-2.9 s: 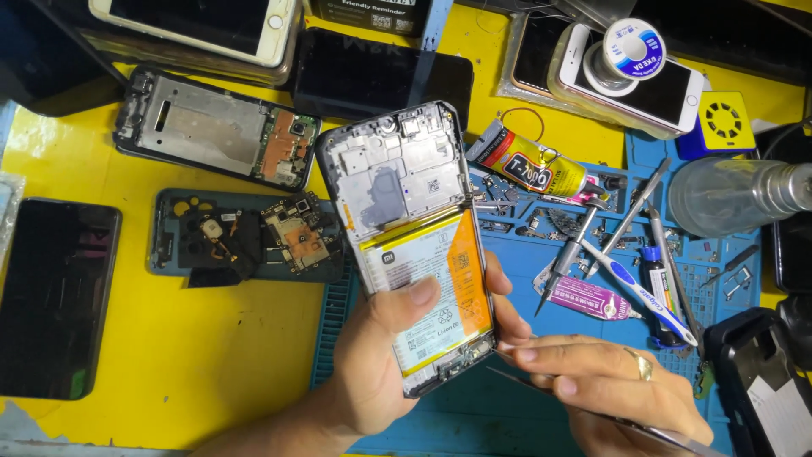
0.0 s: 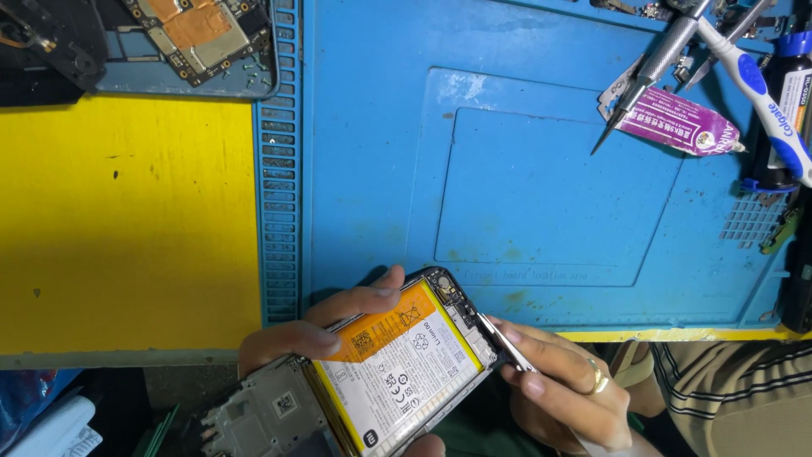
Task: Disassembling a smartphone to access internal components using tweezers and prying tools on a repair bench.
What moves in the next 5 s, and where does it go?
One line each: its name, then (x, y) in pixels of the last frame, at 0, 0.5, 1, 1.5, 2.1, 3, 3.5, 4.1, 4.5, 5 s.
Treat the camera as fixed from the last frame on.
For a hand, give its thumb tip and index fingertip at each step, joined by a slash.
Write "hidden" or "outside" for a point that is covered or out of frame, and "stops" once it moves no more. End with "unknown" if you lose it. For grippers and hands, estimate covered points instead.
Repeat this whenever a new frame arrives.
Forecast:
opened smartphone frame with battery: hidden (344, 381) (439, 306) outside (527, 7) (481, 51) (500, 66) (476, 37) hidden hidden
metal tweezers: (510, 348) (601, 396) outside hidden outside (702, 396) outside outside outside (698, 379)
right hand: (509, 385)/(531, 374) (545, 372)/(569, 362) (736, 448)/outside unknown

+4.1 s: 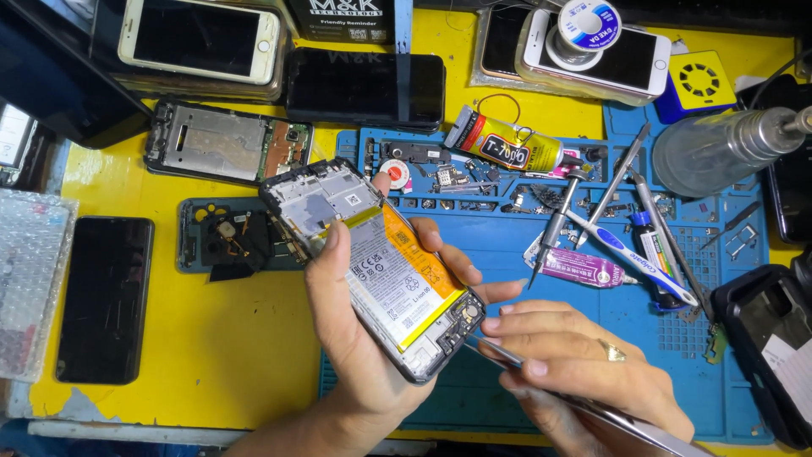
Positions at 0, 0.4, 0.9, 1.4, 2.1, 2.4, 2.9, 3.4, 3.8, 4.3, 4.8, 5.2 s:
opened smartphone frame with battery: (377, 264) (346, 266) (361, 275) (354, 198) (367, 214) (355, 215) (361, 230) (378, 222) (381, 225) (387, 234) (396, 233) (410, 232)
metal tweezers: (596, 409) (592, 420) (495, 385) (659, 328) (582, 342) (543, 345) (541, 352) (482, 322) (479, 321) (479, 328) (553, 363) (593, 324)
left hand: (333, 234)/(402, 203) (345, 272)/(346, 167) (339, 268)/(365, 180) (310, 192)/(434, 172) (348, 231)/(442, 231) (347, 243)/(437, 238) (378, 276)/(415, 218) (359, 210)/(433, 223) (358, 209)/(437, 228) (360, 209)/(436, 230) (375, 212)/(446, 229) (398, 220)/(461, 236)
right hand: (515, 388)/(526, 372) (504, 384)/(504, 373) (479, 408)/(484, 398) (548, 309)/(571, 295) (518, 334)/(519, 323) (496, 344)/(500, 319) (486, 338)/(493, 319) (495, 348)/(484, 330) (501, 356)/(493, 336) (499, 359)/(489, 322) (491, 350)/(493, 332) (508, 331)/(518, 322)

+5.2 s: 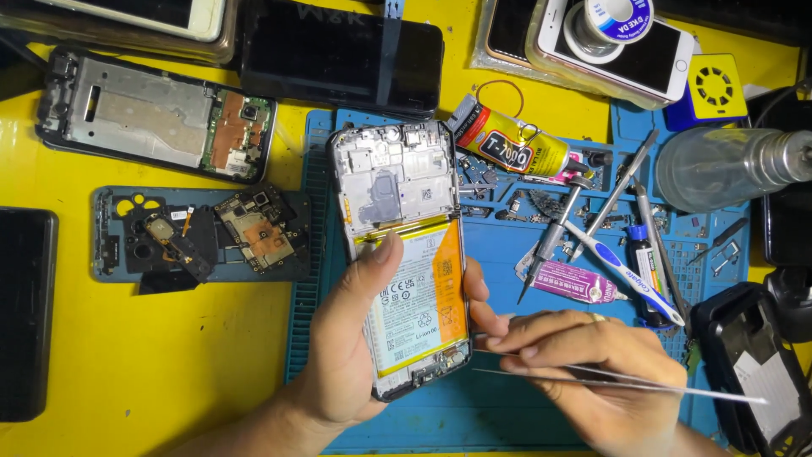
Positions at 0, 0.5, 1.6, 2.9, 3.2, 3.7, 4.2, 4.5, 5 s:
opened smartphone frame with battery: (403, 258) (411, 261) (424, 270) (357, 295) (340, 313) outside outside (259, 369) (256, 373)
metal tweezers: (615, 378) (610, 373) (617, 368) (668, 368) (650, 364) (659, 368) (644, 368) (636, 374) (637, 366)
left hand: (390, 244)/(464, 263) (392, 232)/(469, 260) (390, 217)/(473, 249) (360, 340)/(414, 179) (356, 386)/(400, 191) outside/(440, 322) outside/(361, 376) outside/(315, 219) outside/(321, 224)
right hand: (513, 377)/(525, 367) (512, 373)/(522, 359) (525, 382)/(536, 362) (558, 364)/(562, 353) (550, 363)/(549, 353) (544, 369)/(547, 360) (537, 365)/(538, 354) stops

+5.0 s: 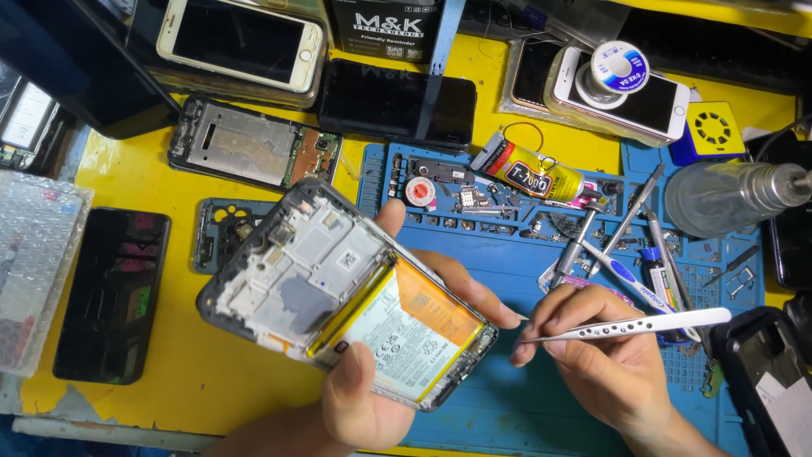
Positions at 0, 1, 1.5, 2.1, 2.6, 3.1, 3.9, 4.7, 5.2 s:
opened smartphone frame with battery: (353, 298) (451, 232) (439, 237) (403, 247) (389, 263) (382, 276) (378, 281) (379, 285) hidden
metal tweezers: (628, 326) (662, 233) (626, 218) (640, 224) (655, 230) stops
metal pry spudger: (628, 221) (628, 221) (628, 221) (707, 278) (572, 361) (568, 367) (563, 355) stops
left hand: (355, 346)/(393, 209) (422, 246)/(473, 179) (386, 243)/(478, 189) (334, 255)/(479, 233) (324, 323)/(483, 270) (311, 347)/(482, 281) (312, 349)/(489, 285) (313, 352)/(496, 286) unknown
right hand: (553, 344)/(552, 336) (707, 274)/(690, 253) (614, 240)/(637, 261) (677, 323)/(680, 289) (530, 376)/(555, 356) (523, 364)/(548, 353) (520, 360)/(542, 349) (524, 362)/(543, 347) (518, 358)/(538, 347)

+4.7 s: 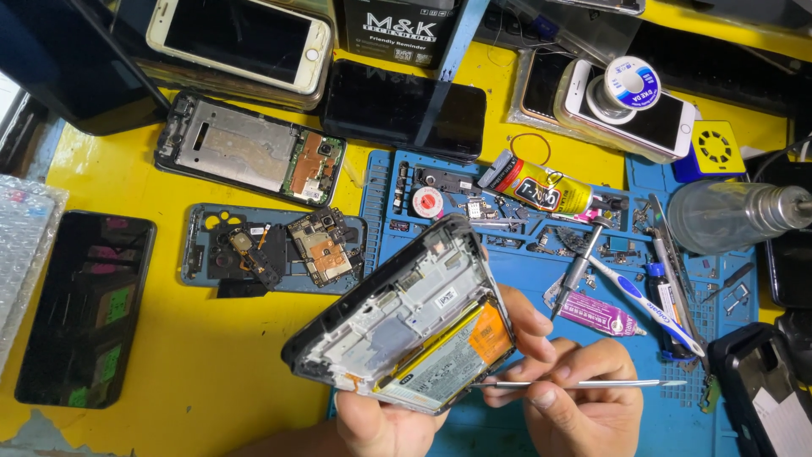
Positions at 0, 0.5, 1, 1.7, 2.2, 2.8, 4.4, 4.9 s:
opened smartphone frame with battery: (406, 320) hidden hidden (452, 386) (458, 385) (419, 383) hidden hidden
metal pry spudger: (581, 383) (577, 381) (584, 401) (509, 405) (503, 411) (481, 402) (500, 382) (531, 388)
right hand: (542, 391)/(562, 375) (535, 386)/(555, 374) (523, 398)/(548, 390) (516, 422)/(540, 415) (508, 437)/(511, 427) (488, 442)/(478, 396) (477, 416)/(493, 408) (494, 413)/(520, 405)

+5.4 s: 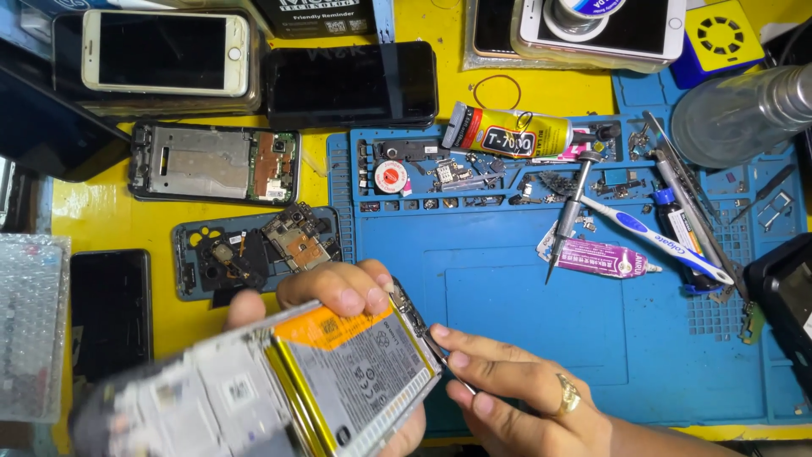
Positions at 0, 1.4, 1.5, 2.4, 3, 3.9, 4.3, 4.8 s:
opened smartphone frame with battery: hidden (422, 315) (420, 316) (407, 329) (419, 300) (409, 277) (430, 236) (450, 233)
metal pry spudger: (463, 381) outside outside outside (542, 441) (519, 412) (775, 441) (507, 394)
right hand: (460, 404)/(475, 396) outside outside outside/(533, 451) outside/(554, 448) (517, 440)/(531, 442) (659, 407)/(584, 372) (513, 356)/(480, 345)

